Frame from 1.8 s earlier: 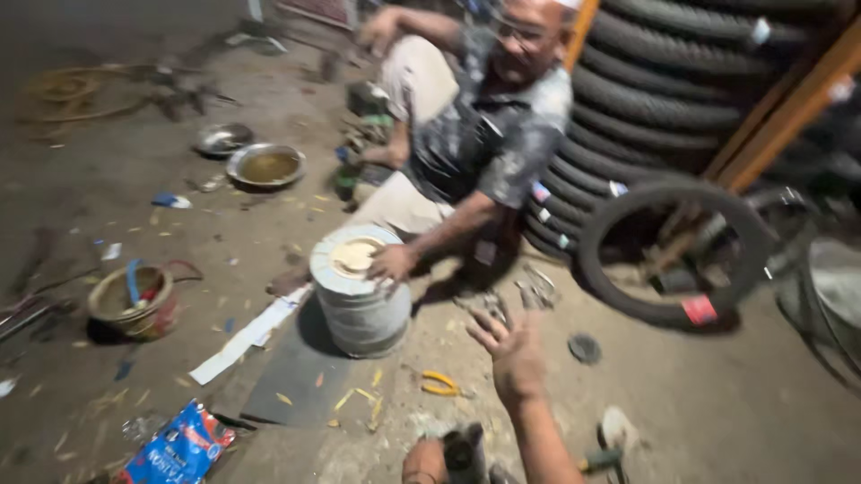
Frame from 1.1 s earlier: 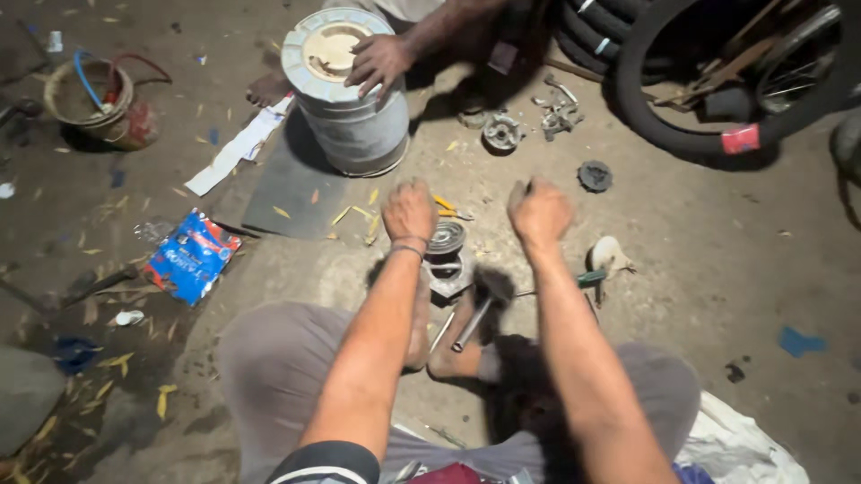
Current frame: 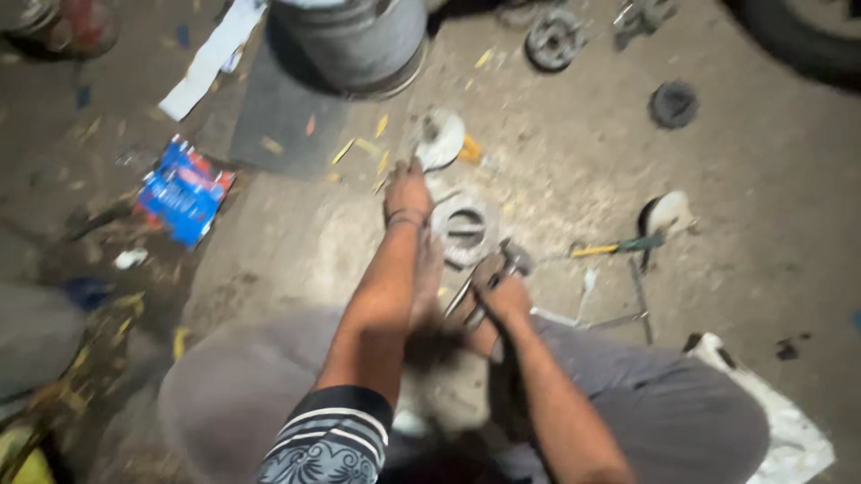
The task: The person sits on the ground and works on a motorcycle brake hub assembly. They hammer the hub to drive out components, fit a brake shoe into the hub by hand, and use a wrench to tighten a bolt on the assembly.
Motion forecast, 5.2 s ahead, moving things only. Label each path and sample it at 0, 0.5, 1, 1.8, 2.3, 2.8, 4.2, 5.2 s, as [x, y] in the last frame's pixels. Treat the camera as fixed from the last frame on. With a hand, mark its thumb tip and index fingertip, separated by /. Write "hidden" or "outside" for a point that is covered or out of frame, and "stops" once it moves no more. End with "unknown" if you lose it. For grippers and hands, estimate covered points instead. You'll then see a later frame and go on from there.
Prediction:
round metal brake hub plate: [439, 140] [421, 124] [413, 169] [488, 262] [478, 288] [447, 315] [448, 316] [462, 289]
steel-handled hammer: [498, 280] [503, 269] [493, 285] [509, 320] stops
left hand: [419, 186]/[414, 153] [418, 151]/[408, 134] [422, 182]/[423, 169] [482, 246]/[487, 246] [501, 241]/[479, 226] [465, 258]/[439, 214] [444, 276]/[427, 249] [460, 218]/[462, 230]
right hand: [472, 275]/[492, 280] [477, 268]/[492, 281] [475, 267]/[492, 265] [543, 201]/[526, 199] [513, 233]/[512, 233] [462, 269]/[463, 276] [473, 266]/[497, 249] [483, 277]/[491, 252]

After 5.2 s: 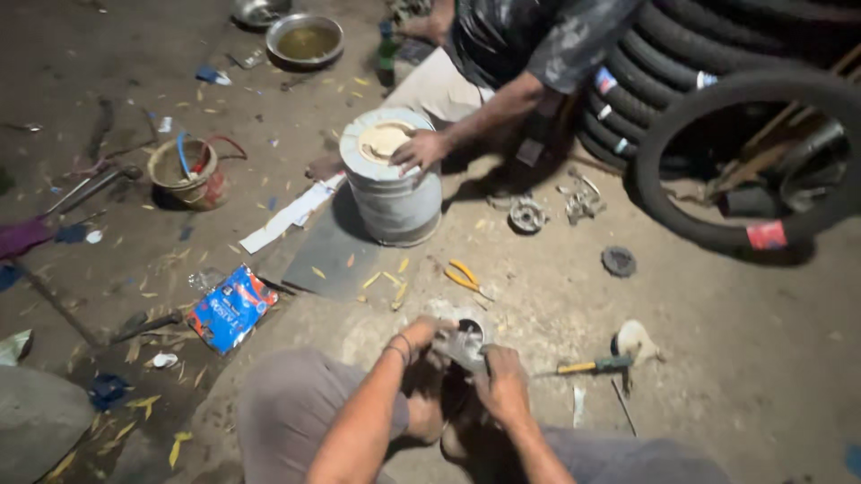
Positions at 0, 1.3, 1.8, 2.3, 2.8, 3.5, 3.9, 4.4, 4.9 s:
round metal brake hub plate: [460, 352] [475, 362] [475, 373] [472, 377] [464, 396] [464, 389] [464, 388] [463, 385] [467, 373]
left hand: [459, 321]/[461, 335] [479, 352]/[477, 342] [483, 333]/[480, 348] [469, 358]/[460, 360] [468, 398]/[443, 338] [469, 399]/[447, 339] [470, 398]/[454, 349] [467, 397]/[453, 359] [469, 389]/[456, 366]
right hand: [477, 374]/[484, 351] [494, 348]/[501, 351] [494, 353]/[501, 344] [484, 360]/[486, 342] [469, 375]/[470, 355] stops

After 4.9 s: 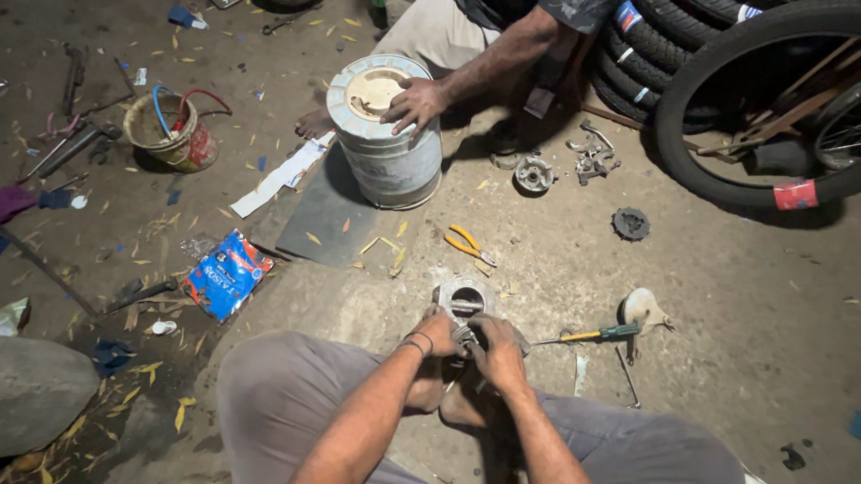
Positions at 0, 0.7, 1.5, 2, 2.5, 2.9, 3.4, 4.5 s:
round metal brake hub plate: [465, 342] [468, 331] [464, 308] [463, 309] [462, 310] [467, 296] [476, 303] [475, 303]
steel-handled hammer: [511, 354] [511, 354] [467, 339] [454, 322] [454, 322] [457, 317] [464, 314] [467, 271]
left hand: [468, 357]/[455, 333] [462, 344]/[446, 321] [460, 319]/[449, 310] [454, 327]/[446, 318] [450, 331]/[444, 317] [460, 313]/[450, 299] [465, 317]/[459, 305] [460, 321]/[456, 315]
right hand: [472, 346]/[473, 322] [474, 342]/[484, 318] [472, 347]/[480, 335] [469, 352]/[477, 346] [465, 357]/[478, 344] [467, 359]/[477, 342] [479, 357]/[497, 352] [499, 333]/[504, 342]

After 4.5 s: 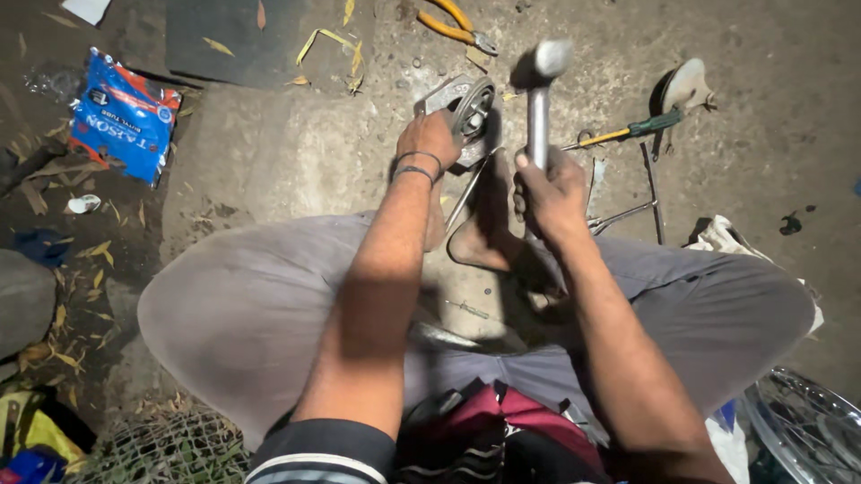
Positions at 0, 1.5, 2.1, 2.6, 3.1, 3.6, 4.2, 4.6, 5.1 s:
round metal brake hub plate: [471, 110] [472, 110] [473, 108] [475, 108] [475, 105] [472, 108] [474, 110] [473, 107] [457, 99]
steel-handled hammer: [538, 124] [650, 155] [810, 153] [774, 81] [603, 102] [515, 156] [688, 170] [823, 82] [529, 153]
left hand: [454, 137]/[447, 129] [460, 137]/[449, 126] [455, 135]/[448, 124] [451, 129]/[449, 119] [458, 132]/[449, 121] [455, 131]/[450, 122] [455, 132]/[451, 120] [454, 128]/[449, 118] [453, 124]/[437, 114]
right hand: [519, 160]/[523, 169] [580, 151]/[575, 143] [650, 159]/[638, 158] [661, 144]/[650, 145] [564, 144]/[571, 161] [498, 169]/[513, 163] [590, 128]/[590, 135] [677, 100]/[689, 110] [498, 172]/[513, 184]

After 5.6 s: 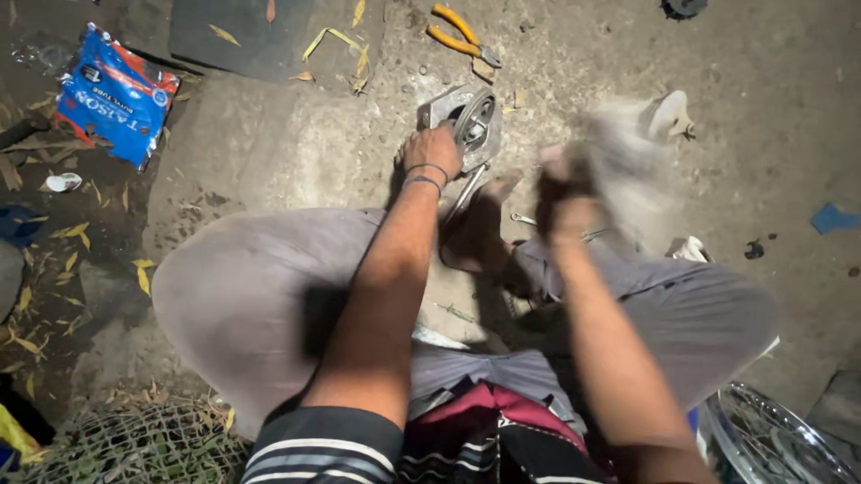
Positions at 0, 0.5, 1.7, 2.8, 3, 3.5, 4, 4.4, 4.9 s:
steel-handled hammer: [603, 175] [723, 215] [524, 167] [513, 182] [508, 178] [518, 181] [535, 141] [545, 152] [505, 165]
left hand: [458, 145]/[448, 134] [458, 139]/[453, 133] [467, 141]/[443, 131] [500, 127]/[495, 118] [481, 132]/[470, 111] [474, 117]/[450, 106] [486, 113]/[464, 113] [487, 106]/[464, 105] [504, 107]/[482, 112]
right hand: [538, 148]/[543, 154] [612, 142]/[615, 157] [494, 179]/[510, 193] [505, 141]/[499, 130] [497, 162]/[519, 171] [509, 180]/[517, 184] [518, 159]/[508, 182] [527, 158]/[518, 191] [486, 169]/[492, 195]

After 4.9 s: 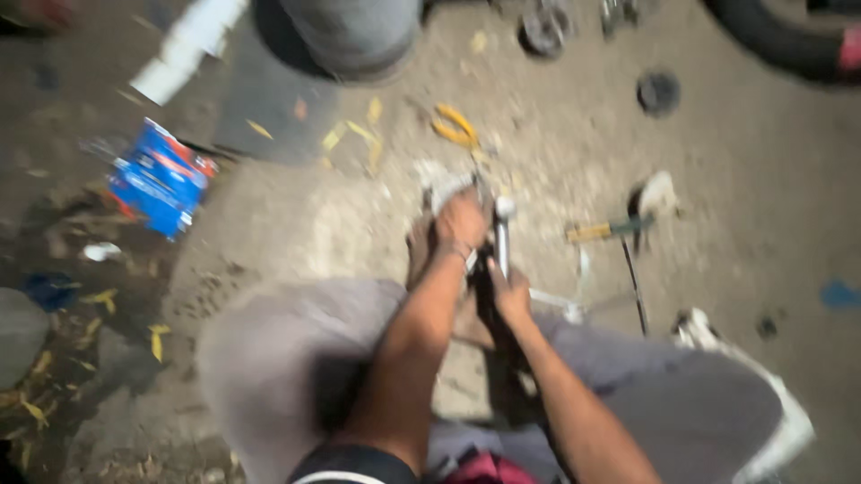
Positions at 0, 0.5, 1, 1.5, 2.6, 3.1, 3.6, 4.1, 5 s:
steel-handled hammer: [502, 242] [487, 234] [496, 240] stops
left hand: [499, 191]/[480, 195] [476, 177]/[465, 184] [487, 180]/[470, 177] [490, 179]/[473, 185] [497, 176]/[478, 185] [494, 177]/[478, 185] [493, 182]/[477, 193] [492, 180]/[477, 187] [493, 176]/[478, 186]
right hand: [484, 246]/[491, 269] [471, 247]/[486, 245] [478, 247]/[482, 269] [479, 247]/[483, 268] [481, 244]/[487, 264] [480, 251]/[479, 272] stops

